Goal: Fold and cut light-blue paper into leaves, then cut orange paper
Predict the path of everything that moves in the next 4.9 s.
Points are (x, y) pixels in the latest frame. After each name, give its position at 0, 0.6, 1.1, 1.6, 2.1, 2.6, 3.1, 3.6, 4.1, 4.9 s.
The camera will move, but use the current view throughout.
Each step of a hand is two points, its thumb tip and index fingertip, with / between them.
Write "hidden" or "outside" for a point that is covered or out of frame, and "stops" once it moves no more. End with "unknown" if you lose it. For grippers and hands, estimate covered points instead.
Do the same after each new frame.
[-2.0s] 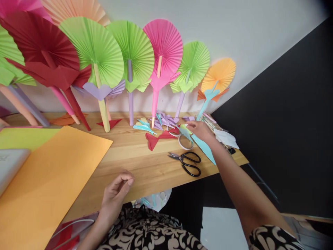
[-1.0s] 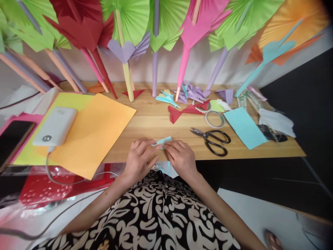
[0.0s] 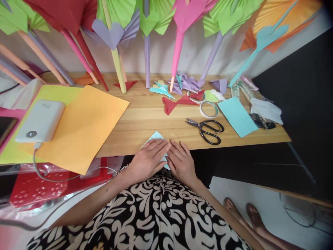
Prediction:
small light-blue folded paper: (157, 139) (157, 143) (158, 145) (157, 146) (157, 145) (156, 145) (156, 145) (156, 145) (155, 145) (159, 146)
left hand: (164, 159)/(167, 146) (153, 153)/(155, 149) (152, 153)/(154, 153) (151, 153)/(153, 154) (151, 152)/(152, 152) (148, 151)/(147, 152) (145, 151)/(143, 152) (144, 150)/(142, 153) (140, 149)/(138, 154) (155, 162)/(164, 153)
right hand: (168, 157)/(162, 149) (169, 156)/(162, 149) (168, 153)/(164, 151) (166, 153)/(163, 154) (165, 152)/(163, 152) (163, 151)/(165, 151) (166, 150)/(169, 150) stops

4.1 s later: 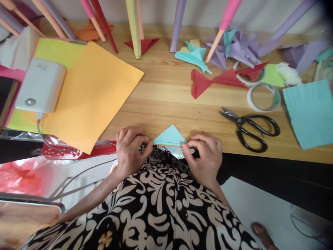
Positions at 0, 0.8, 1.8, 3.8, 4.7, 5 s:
small light-blue folded paper: (171, 137) (175, 139) (175, 137) (169, 121) (177, 92) (173, 93)
left hand: (151, 139)/(148, 144) (166, 156)/(180, 150) (168, 154)/(181, 152) outside/(151, 235) (175, 82)/(175, 84) (173, 81)/(174, 86)
right hand: (184, 143)/(188, 147) (185, 146)/(186, 146) (201, 149)/(199, 142) (186, 118)/(182, 120) (189, 81)/(185, 85) (181, 84)/(179, 87)

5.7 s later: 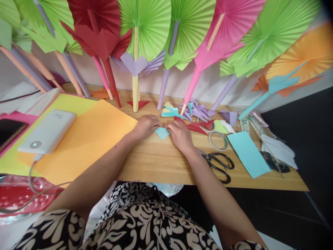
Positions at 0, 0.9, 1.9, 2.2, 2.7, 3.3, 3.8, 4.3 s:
small light-blue folded paper: (162, 133) (162, 133) (162, 133) (162, 133) (162, 133) (163, 132) (159, 132) (166, 127)
left hand: (160, 125)/(162, 128) (157, 125)/(163, 128) (157, 125)/(162, 128) (157, 125)/(161, 129) (153, 127)/(158, 130) (148, 126)/(149, 131) (150, 117)/(157, 116) (165, 121)/(166, 122)
right hand: (168, 128)/(165, 129) (170, 129)/(164, 129) (169, 128)/(163, 129) (170, 129)/(163, 130) (170, 132)/(164, 131) (176, 127)/(172, 127) (166, 131)/(166, 132) (171, 123)/(169, 124)

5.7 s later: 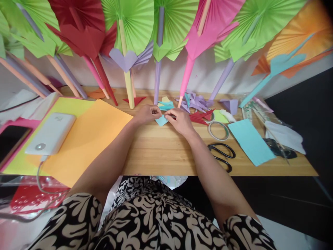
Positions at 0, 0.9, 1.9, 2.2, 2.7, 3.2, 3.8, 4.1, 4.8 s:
left hand: (160, 115)/(160, 117) (160, 114)/(159, 115) (163, 115)/(162, 115) (162, 114)/(161, 116) (159, 123)/(156, 128) (156, 125)/(156, 128) (156, 125)/(156, 128) (156, 125)/(156, 127) (153, 124)/(152, 127)
right hand: (165, 116)/(164, 118) (169, 116)/(167, 117) (168, 117)/(166, 118) (169, 115)/(167, 116) (167, 125)/(167, 127) (166, 128)/(166, 130) (167, 127)/(167, 130) (165, 126)/(167, 130) (168, 127)/(170, 130)

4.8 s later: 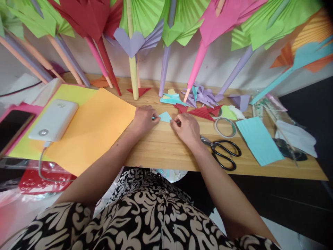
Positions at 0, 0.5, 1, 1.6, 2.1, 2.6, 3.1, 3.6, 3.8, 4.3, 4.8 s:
left hand: (157, 117)/(156, 119) (152, 116)/(150, 119) (152, 116)/(151, 119) (159, 115)/(159, 117) (161, 109)/(162, 112) (162, 107)/(163, 110) (162, 106)/(164, 109) (162, 105)/(164, 108) (162, 105)/(164, 109) (162, 106)/(161, 111) (161, 107)/(159, 113)
right hand: (172, 120)/(174, 124) (176, 120)/(178, 125) (170, 122)/(168, 121) (167, 119)/(167, 121) (171, 110)/(169, 112) (170, 107)/(167, 110) (168, 107)/(166, 109) (168, 106)/(167, 109) (169, 106)/(167, 109) (170, 109)/(166, 112) (181, 112)/(177, 112)

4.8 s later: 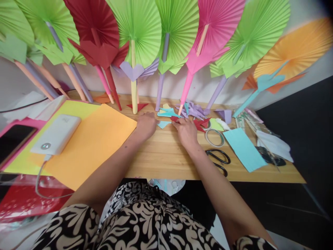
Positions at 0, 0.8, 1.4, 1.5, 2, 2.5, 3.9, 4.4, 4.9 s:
small light-blue folded paper: (163, 124) (160, 125) (161, 125) (161, 125) (161, 125) (164, 115) (161, 121) stops
right hand: (176, 124)/(171, 125) (164, 121)/(164, 122) (164, 121)/(164, 122) (164, 121)/(163, 121) (165, 121)/(164, 123) (169, 115)/(167, 116) (165, 122)/(165, 125) (164, 122)/(167, 125) (169, 123)/(171, 126)

